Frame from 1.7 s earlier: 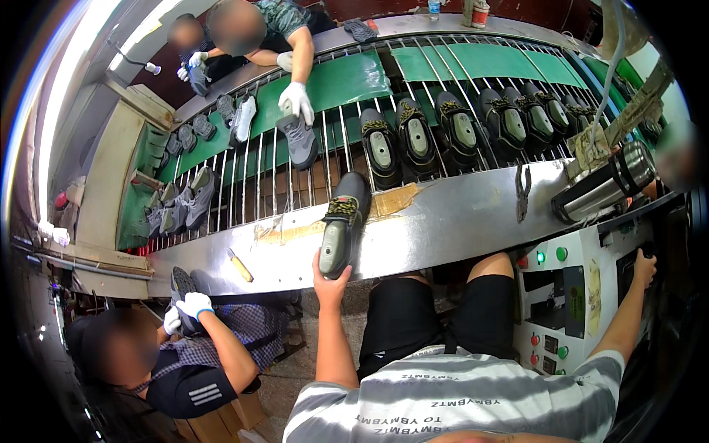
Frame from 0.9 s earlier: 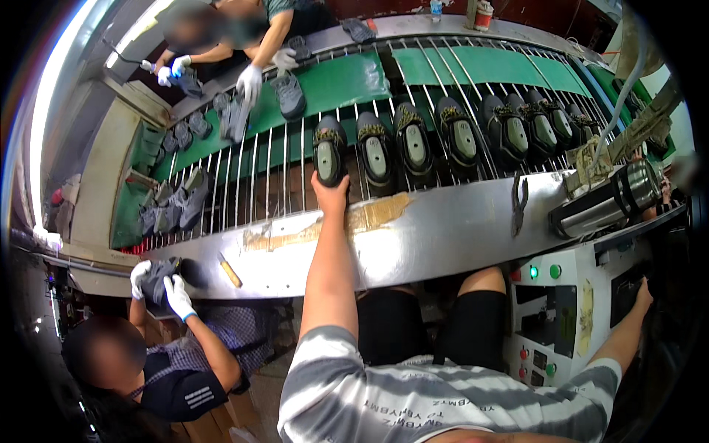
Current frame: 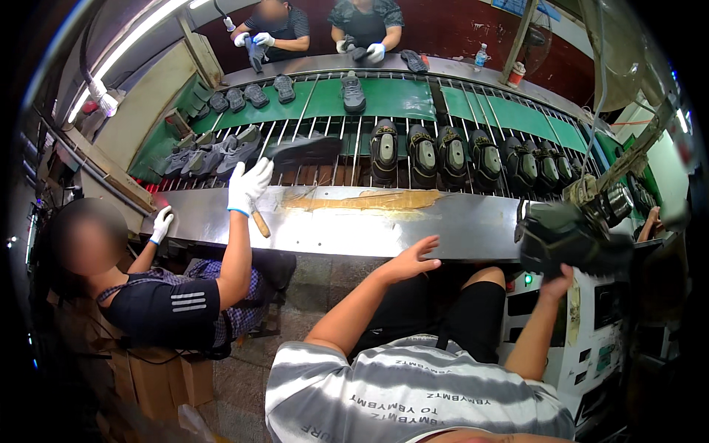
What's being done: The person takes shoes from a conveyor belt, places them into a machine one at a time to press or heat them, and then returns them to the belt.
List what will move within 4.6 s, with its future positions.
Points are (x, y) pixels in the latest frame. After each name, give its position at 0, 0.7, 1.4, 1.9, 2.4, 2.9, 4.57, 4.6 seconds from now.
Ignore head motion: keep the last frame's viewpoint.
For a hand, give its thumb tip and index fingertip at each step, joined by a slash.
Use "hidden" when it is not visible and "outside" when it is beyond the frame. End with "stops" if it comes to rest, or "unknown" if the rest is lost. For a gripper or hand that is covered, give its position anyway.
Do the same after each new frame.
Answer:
black shoe with yellow laces: (571, 241) (361, 222) (359, 221) (359, 221) (359, 221) (356, 225) (351, 151) (351, 151)
grey sneaker: (304, 152) (304, 152) (350, 148) (352, 149) (457, 260) (508, 293) (540, 307) (548, 315)
left hand: (433, 259)/(431, 235) (369, 272)/(348, 241) (328, 165)/(316, 143) (323, 162)/(310, 146) (374, 284)/(362, 265) (373, 265)/(338, 252) (401, 240)/(396, 224) (401, 240)/(396, 225)
right hand: (561, 266)/(558, 255) (414, 277)/(412, 269) (409, 238)/(414, 236) (405, 235)/(411, 232) (405, 302)/(428, 233) (498, 315)/(528, 275) (498, 320)/(528, 295) (505, 327)/(536, 304)

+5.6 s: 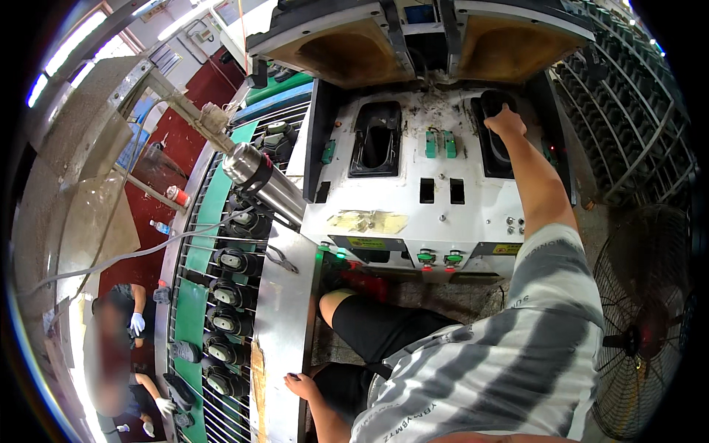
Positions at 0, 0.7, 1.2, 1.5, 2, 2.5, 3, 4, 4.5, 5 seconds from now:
grey sneaker: (179, 390) (179, 390) (179, 390) (179, 390) (179, 390) (179, 390) (179, 390) (184, 391) (193, 398) (242, 431)
left hand: (298, 374)/(290, 373) (456, 269)/(458, 267) (324, 346)/(326, 345) (333, 393)/(335, 393) (329, 387)/(333, 389) (327, 386)/(329, 386) (221, 400)/(218, 401) (198, 391)/(190, 388) (192, 400)/(189, 400) outside
right hand: (491, 124)/(506, 104) (568, 253)/(560, 258) (349, 300)/(352, 296) (337, 155)/(339, 146) (376, 135)/(385, 130) (286, 286)/(277, 284) (261, 365)/(263, 362) (263, 374)/(264, 371) (264, 376)/(268, 373) (260, 383)/(259, 378)

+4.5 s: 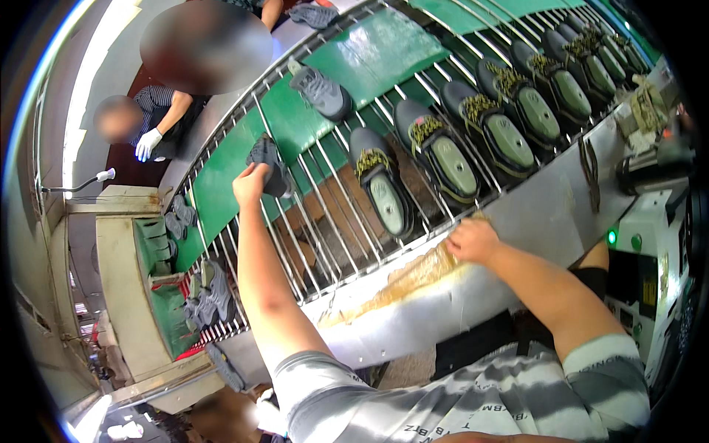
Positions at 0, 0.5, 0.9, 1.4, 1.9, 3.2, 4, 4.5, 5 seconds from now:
grey sneaker: hidden hidden hidden hidden hidden hidden hidden (670, 315) (380, 307)
grey sneaker: (269, 166) (373, 319) (536, 279) (673, 291) hidden hidden hidden hidden hidden
left hand: (267, 169)/(257, 163) (363, 383)/(366, 343) (469, 354)/(518, 326) (539, 304)/(543, 305) (453, 280)/(453, 280) (607, 234)/(606, 234) (512, 290)/(514, 288) (553, 367)/(566, 343) (369, 338)/(368, 315)
right hand: (451, 241)/(459, 242) (446, 251)/(443, 239) (542, 271)/(497, 250) unknown

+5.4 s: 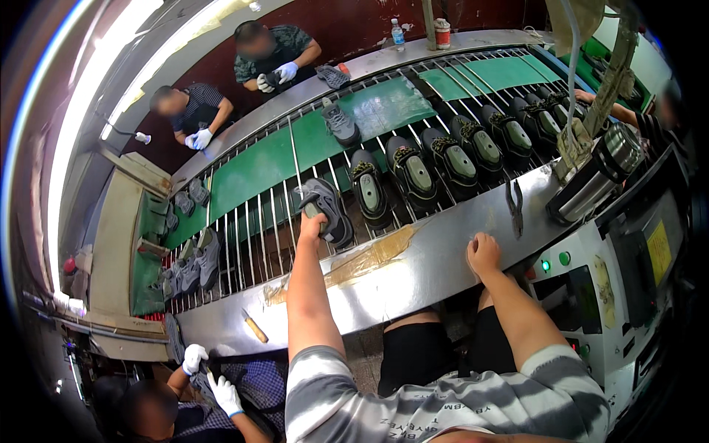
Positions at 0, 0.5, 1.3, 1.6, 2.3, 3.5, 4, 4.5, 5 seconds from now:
grey sneaker: (326, 212) (342, 205) stops
left hand: (321, 217)/(311, 205) (299, 206)/(290, 185) unknown
right hand: (471, 241)/(476, 239) (473, 241)/(479, 243) (509, 313)/(513, 316) (512, 313)/(516, 316) (514, 312)/(518, 314) (515, 310)/(519, 313) (515, 310)/(519, 313) (515, 310)/(520, 312) (606, 280)/(608, 282)

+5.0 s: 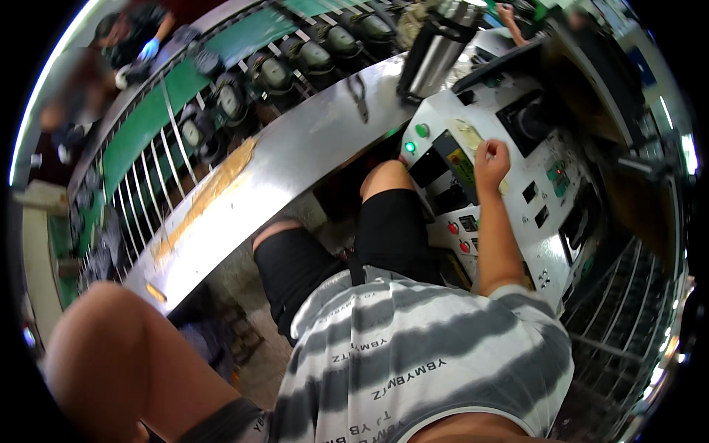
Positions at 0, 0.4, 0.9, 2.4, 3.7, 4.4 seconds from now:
grey sneaker: (534, 117) (548, 120) (549, 117) (140, 193) (182, 155) (185, 154)
grey sneaker: (205, 60) (205, 60) (205, 60) (205, 60) (205, 60) (156, 134)
left hand: outside (127, 186)/(140, 180) (228, 217)/(233, 224) (146, 225)/(151, 207) (170, 182)/(173, 174) (150, 148)/(156, 148)
right hand: (484, 141)/(487, 143) (536, 105)/(562, 112) (542, 98)/(574, 114) (302, 155)/(297, 139) (312, 134)/(314, 118) (315, 137)/(316, 120)

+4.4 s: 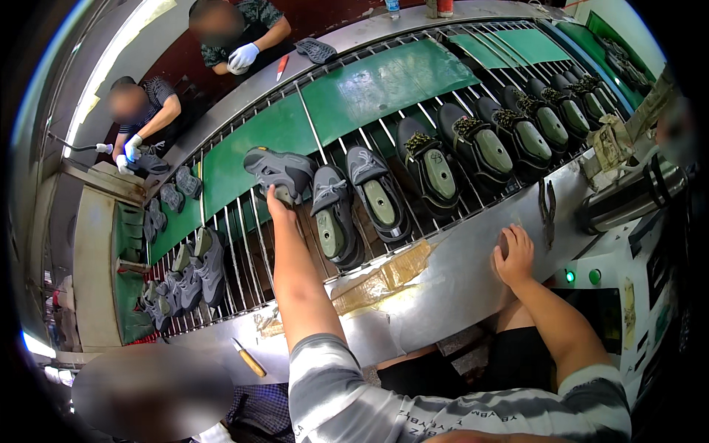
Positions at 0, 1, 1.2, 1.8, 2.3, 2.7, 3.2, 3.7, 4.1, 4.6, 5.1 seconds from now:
grey sneaker: (281, 174) (334, 400) (395, 397) (645, 379) (665, 353) hidden hidden hidden hidden hidden hidden
left hand: (269, 186)/(274, 185) (314, 412)/(318, 383) (358, 411)/(372, 387) (570, 357)/(571, 353) (560, 332)/(561, 331) (561, 351)/(562, 347) (587, 390)/(584, 389) unknown
right hand: (498, 248)/(504, 230) (474, 269)/(484, 246) (461, 347)/(452, 316) unknown

